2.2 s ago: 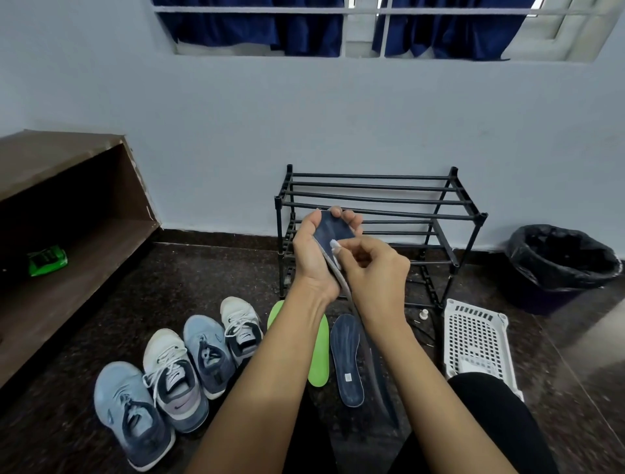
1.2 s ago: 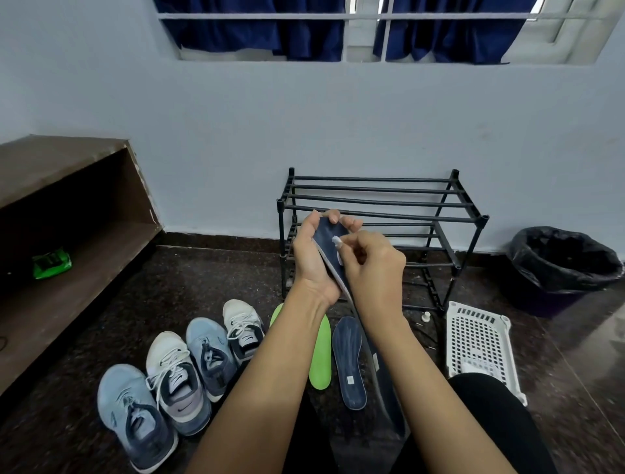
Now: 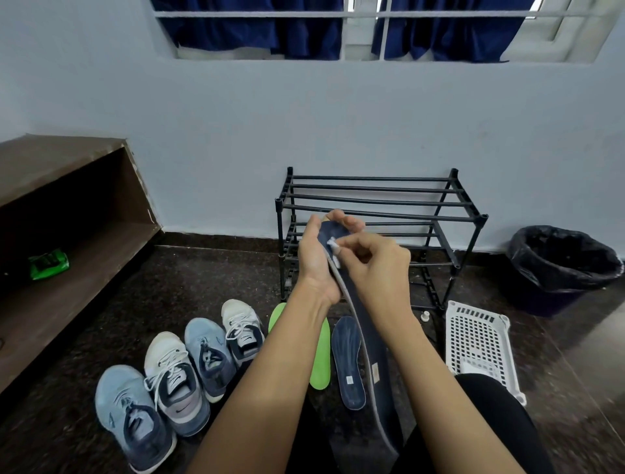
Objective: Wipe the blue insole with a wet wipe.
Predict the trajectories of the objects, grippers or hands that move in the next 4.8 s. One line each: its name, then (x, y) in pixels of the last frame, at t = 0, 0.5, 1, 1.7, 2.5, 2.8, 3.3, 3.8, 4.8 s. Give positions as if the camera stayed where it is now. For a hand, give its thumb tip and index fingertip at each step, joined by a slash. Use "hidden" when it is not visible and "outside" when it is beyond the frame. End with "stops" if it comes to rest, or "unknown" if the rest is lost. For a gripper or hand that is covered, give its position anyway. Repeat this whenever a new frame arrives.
dark navy insole: (366, 327) (364, 336) (360, 331) (363, 343) (372, 343) (371, 338) (374, 338) (365, 327) (362, 338)
white wet wipe: (333, 243) (336, 240) (333, 257) (340, 246) (340, 250) (347, 249) (356, 246) (334, 257) (329, 240)
left hand: (318, 214)/(345, 223) (326, 219)/(358, 225) (318, 213)/(345, 220) (327, 223)/(364, 226) (331, 224)/(356, 227) (329, 220)/(354, 222) (334, 218)/(355, 218) (323, 210)/(350, 214) (310, 217)/(352, 225)
right hand: (338, 247)/(336, 243) (343, 244)/(343, 239) (336, 257)/(334, 257) (342, 244)/(342, 244) (347, 249)/(342, 246) (353, 246)/(351, 246) (367, 250)/(364, 245) (336, 255)/(335, 253) (331, 241)/(330, 240)

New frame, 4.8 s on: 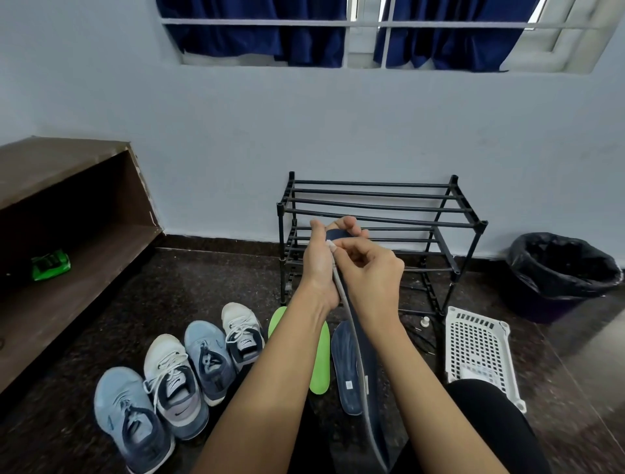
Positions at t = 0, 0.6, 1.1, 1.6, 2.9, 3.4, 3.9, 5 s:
dark navy insole: (362, 342) (358, 336) (353, 343) (364, 347) (361, 334) (380, 346) (389, 366) (391, 375)
streaked blue insole: (345, 367) (345, 367) (345, 367) (345, 367) (345, 367) (345, 367) (345, 367) (355, 330)
white wet wipe: (331, 244) (329, 261) (334, 240) (342, 240) (368, 303) (391, 328) (401, 353) (353, 346)
left hand: (312, 221)/(353, 230) (309, 214)/(343, 227) (316, 221)/(359, 233) (321, 221)/(357, 228) (321, 236)/(343, 240) (328, 298)/(341, 299) (333, 331)/(341, 333) (333, 304)/(340, 304)
right hand: (332, 245)/(332, 244) (329, 260)/(326, 258) (334, 240)/(335, 236) (350, 243)/(348, 239) (365, 302)/(363, 303) (389, 332)/(386, 331) (399, 353)/(399, 354) (355, 346)/(353, 348)

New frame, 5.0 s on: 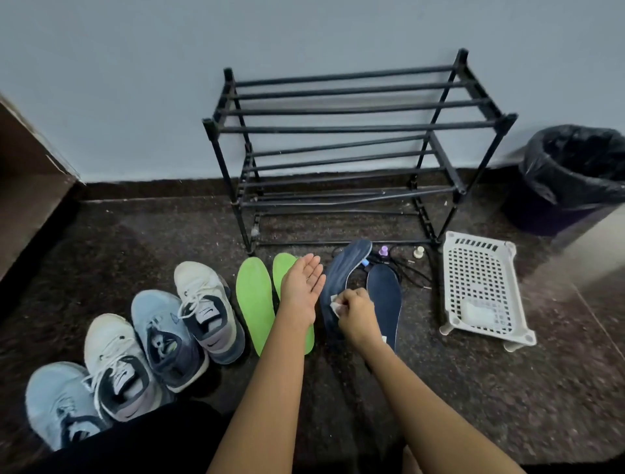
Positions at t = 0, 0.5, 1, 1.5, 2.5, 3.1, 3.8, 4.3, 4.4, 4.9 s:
streaked blue insole: (339, 283) (337, 211) (254, 241) (292, 204) (267, 154) (286, 157) (278, 186) (273, 201) (272, 204) (274, 207)
white wet wipe: (337, 305) (363, 256) (324, 319) (356, 306) (307, 284) (319, 274) (313, 260) (315, 236) stops
left hand: (306, 260)/(316, 257) (257, 186)/(278, 185) (160, 190)/(319, 191) (225, 167)/(362, 178) (224, 133)/(359, 166) (221, 126)/(382, 163) (184, 144)/(342, 170) (237, 148)/(324, 192) (240, 147)/(317, 197) (251, 158)/(320, 195)
right hand: (339, 304)/(337, 307) (361, 247)/(362, 253) (310, 297)/(313, 305) (353, 288)/(352, 296) (317, 309)/(305, 260) (332, 286)/(324, 263) (329, 264)/(321, 250) (329, 242)/(325, 236) (324, 236)/(322, 230) (331, 244)/(328, 236)

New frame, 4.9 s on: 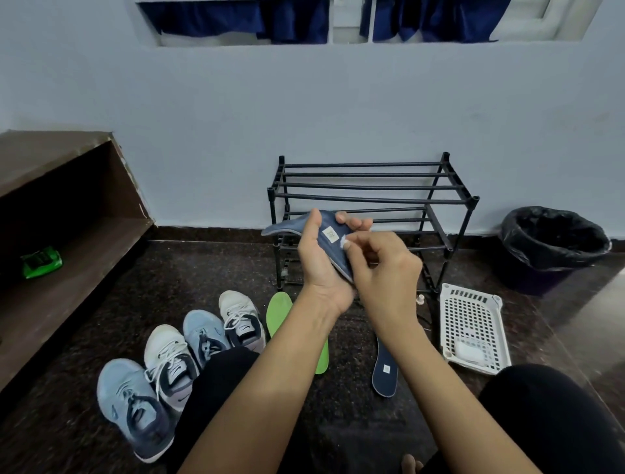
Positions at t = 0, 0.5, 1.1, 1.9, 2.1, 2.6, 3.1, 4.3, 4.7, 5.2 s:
streaked blue insole: (325, 230) (320, 221) (309, 216) (328, 218) (335, 221) (318, 217) (313, 218) (322, 226) (310, 218) (317, 222)
white wet wipe: (345, 242) (343, 258) (331, 261) (336, 264) (342, 257) (329, 264) (324, 261) (345, 255) (337, 269) (351, 249)
left hand: (319, 207)/(347, 223) (314, 203)/(344, 218) (302, 200)/(330, 211) (323, 201)/(351, 216) (332, 205)/(358, 222) (314, 204)/(341, 216) (310, 205)/(335, 216) (317, 211)/(342, 221) (305, 204)/(327, 210) (307, 207)/(333, 213)
right hand: (350, 246)/(350, 242) (347, 256)/(346, 253) (336, 263)/(332, 259) (343, 267)/(338, 261) (346, 255)/(343, 251) (334, 263)/(331, 258) (330, 263)/(325, 256) (352, 256)/(350, 254) (338, 268)/(336, 266) (360, 248)/(361, 246)

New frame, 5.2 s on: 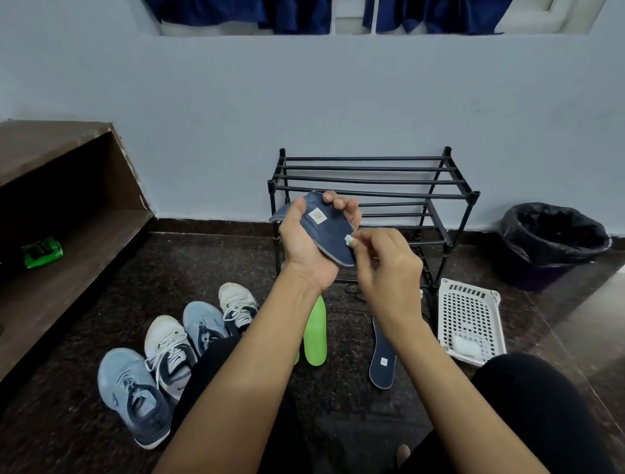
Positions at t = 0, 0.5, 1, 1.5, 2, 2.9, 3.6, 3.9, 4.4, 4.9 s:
streaked blue insole: (315, 213) (305, 208) (318, 210) (314, 209) (318, 207) (324, 210) (322, 211) (331, 219) (330, 219) (334, 226)
white wet wipe: (350, 240) (329, 258) (347, 241) (346, 251) (329, 246) (330, 243) (326, 248) (332, 241) (335, 239) (347, 239)
left hand: (306, 198)/(332, 205) (299, 193)/(319, 199) (314, 195)/(338, 205) (309, 196)/(333, 204) (317, 199)/(340, 208) (321, 197)/(346, 210) (319, 202)/(348, 210) (327, 207)/(358, 213) (327, 209)/(357, 215) (331, 214)/(359, 220)
right hand: (358, 240)/(359, 238) (334, 257)/(329, 257) (354, 240)/(356, 239) (350, 249)/(350, 249) (335, 247)/(330, 243) (338, 245)/(333, 240) (332, 250)/(328, 244) (340, 245)/(338, 237) (343, 242)/(342, 234) (351, 238)/(348, 233)

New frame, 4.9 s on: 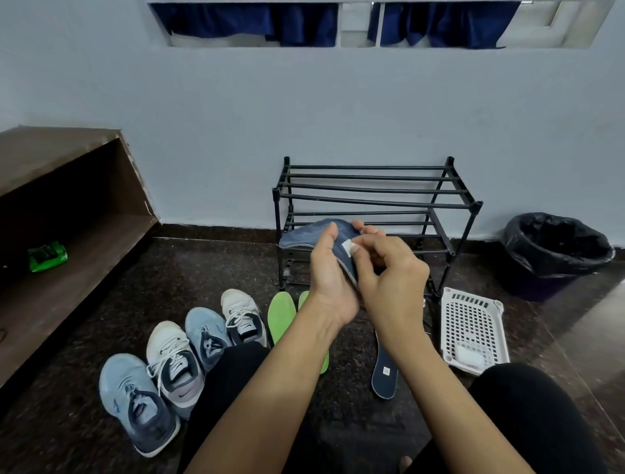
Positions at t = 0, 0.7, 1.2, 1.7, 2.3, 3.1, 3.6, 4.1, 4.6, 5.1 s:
streaked blue insole: (340, 236) (319, 232) (325, 232) (325, 228) (310, 219) (313, 219) stops
white wet wipe: (353, 249) (345, 249) (337, 252) (332, 257) (322, 266) (346, 245) (339, 251) (341, 250) (348, 244) (353, 241)
left hand: (337, 224)/(364, 230) (304, 205)/(348, 219) (317, 220)/(357, 225) (323, 218)/(346, 223) (310, 207)/(330, 227) (330, 221)/(354, 223) (325, 221)/(352, 222) (330, 224)/(361, 223) (335, 226)/(370, 224) (339, 227)/(365, 225)
right hand: (357, 248)/(354, 243) (354, 252)/(351, 247) (344, 252)/(343, 247) (340, 258)/(337, 251) (328, 268)/(325, 262) (348, 244)/(348, 242) (341, 250)/(340, 249) (344, 251)/(342, 251) (352, 245)/(351, 245) (356, 239)/(356, 240)

